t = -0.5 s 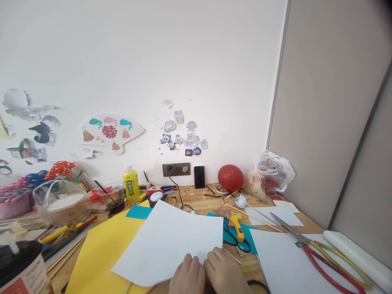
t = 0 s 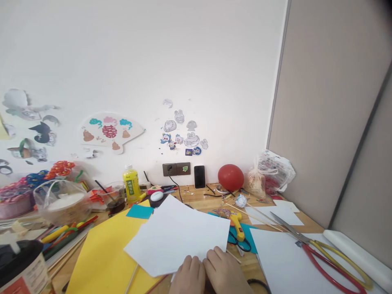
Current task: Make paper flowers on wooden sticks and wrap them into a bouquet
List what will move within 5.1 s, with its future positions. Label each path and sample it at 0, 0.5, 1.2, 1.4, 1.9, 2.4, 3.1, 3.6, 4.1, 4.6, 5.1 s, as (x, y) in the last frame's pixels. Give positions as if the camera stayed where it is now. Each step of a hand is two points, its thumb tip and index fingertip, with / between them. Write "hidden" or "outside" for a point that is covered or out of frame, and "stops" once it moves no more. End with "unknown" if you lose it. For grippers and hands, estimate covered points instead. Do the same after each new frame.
white paper sheet: (179, 236) (181, 235) (184, 233) (186, 233) (187, 234) (186, 234) (184, 234) (184, 235) (183, 235) (184, 235) (183, 238)

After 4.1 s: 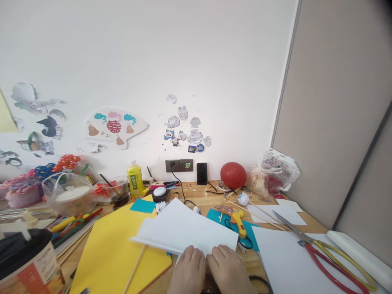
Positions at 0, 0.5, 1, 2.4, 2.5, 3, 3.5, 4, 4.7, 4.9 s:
white paper sheet: (186, 229) (186, 230) (185, 233) (193, 232) (193, 232) (194, 233) (194, 233) (197, 233) stops
left hand: (196, 259)/(203, 266) (195, 259)/(201, 268) (196, 260)/(200, 269) (187, 254)/(191, 258) (186, 253)/(191, 258) (189, 252)/(193, 259) (184, 249)/(188, 253) (187, 250)/(192, 252) (184, 247)/(189, 252) (181, 244)/(185, 251)

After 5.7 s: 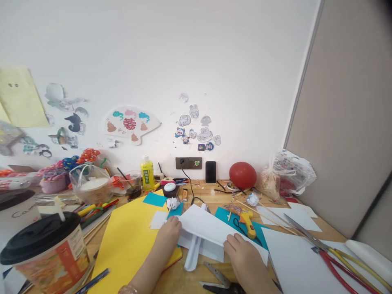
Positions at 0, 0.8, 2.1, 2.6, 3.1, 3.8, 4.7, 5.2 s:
white paper sheet: (212, 231) (207, 227) (208, 231) (209, 234) (209, 235) (210, 237) (212, 240) (212, 241)
left hand: (174, 227)/(177, 233) (171, 226)/(179, 224) (194, 241)/(199, 244) (195, 240)/(202, 238) (195, 242)/(201, 245) (195, 242)/(203, 238) (196, 243)/(205, 238) (197, 243)/(203, 243)

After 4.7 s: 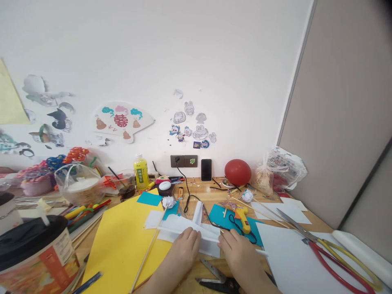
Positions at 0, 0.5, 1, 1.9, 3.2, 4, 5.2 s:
white paper sheet: (208, 238) (208, 238) (209, 240) (210, 241) (210, 243) (213, 245) (219, 248)
left hand: (192, 241)/(201, 235) (193, 240)/(199, 241) (194, 240)/(198, 241) (196, 240)/(202, 236) (195, 243)/(204, 233) (199, 244)/(195, 250) (200, 250)/(196, 256)
right hand: (222, 240)/(222, 245) (221, 240)/(220, 245) (221, 241)/(222, 250) (221, 239)/(223, 249) (218, 240)/(222, 251) (223, 246)/(227, 257) (222, 245)/(225, 253)

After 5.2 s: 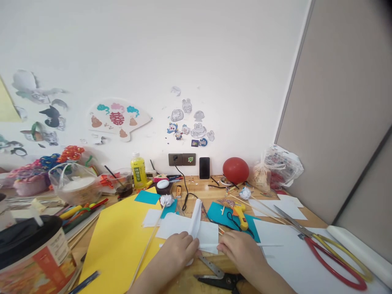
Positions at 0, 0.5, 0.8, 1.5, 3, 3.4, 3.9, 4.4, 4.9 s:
white paper sheet: (217, 245) (217, 242) (219, 245) (222, 221) (141, 192) (167, 192) (176, 192) (177, 191) (172, 191)
white paper flower on a wooden stick: (150, 238) (150, 238) (150, 238) (150, 238) hidden (180, 166) (187, 166) (203, 167) (235, 212)
left hand: (198, 248)/(194, 253) (190, 246)/(193, 250) (195, 249)/(196, 253) (188, 234)/(187, 244) (145, 207)/(149, 216) (164, 211)/(164, 221) (169, 214)/(168, 224) stops
right hand: (220, 242)/(223, 250) (225, 236)/(230, 248) (222, 246)/(226, 252) (233, 226)/(228, 225) unknown

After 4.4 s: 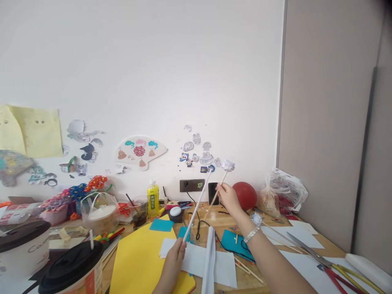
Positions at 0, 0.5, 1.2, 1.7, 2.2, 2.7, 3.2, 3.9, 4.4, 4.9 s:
white paper sheet: (193, 217) (189, 217) (226, 232) (230, 236) (223, 246) (200, 242) (193, 248) (189, 262) (209, 269) (200, 257)
white paper flower on a wooden stick: (217, 193) (250, 240) (259, 247) (259, 247) (259, 247) (259, 247) (259, 247) (259, 247) (259, 247) (257, 244)
left hand: (188, 241)/(187, 249) (189, 240)/(187, 250) (220, 262)/(218, 282) (224, 271)/(228, 292) (225, 277)/(229, 285) (217, 256)/(217, 264) (211, 252)/(212, 259) (214, 261)/(213, 268) (212, 269)/(208, 283) (205, 253)/(202, 268)
right hand: (219, 186)/(216, 192) (244, 233)/(244, 239) (224, 244)/(217, 243) (227, 246)/(224, 256) (224, 256)/(218, 267) (216, 267)/(215, 259) (219, 262)/(215, 265) (221, 268)/(219, 276) (221, 265)/(218, 272) (257, 241)/(252, 241)

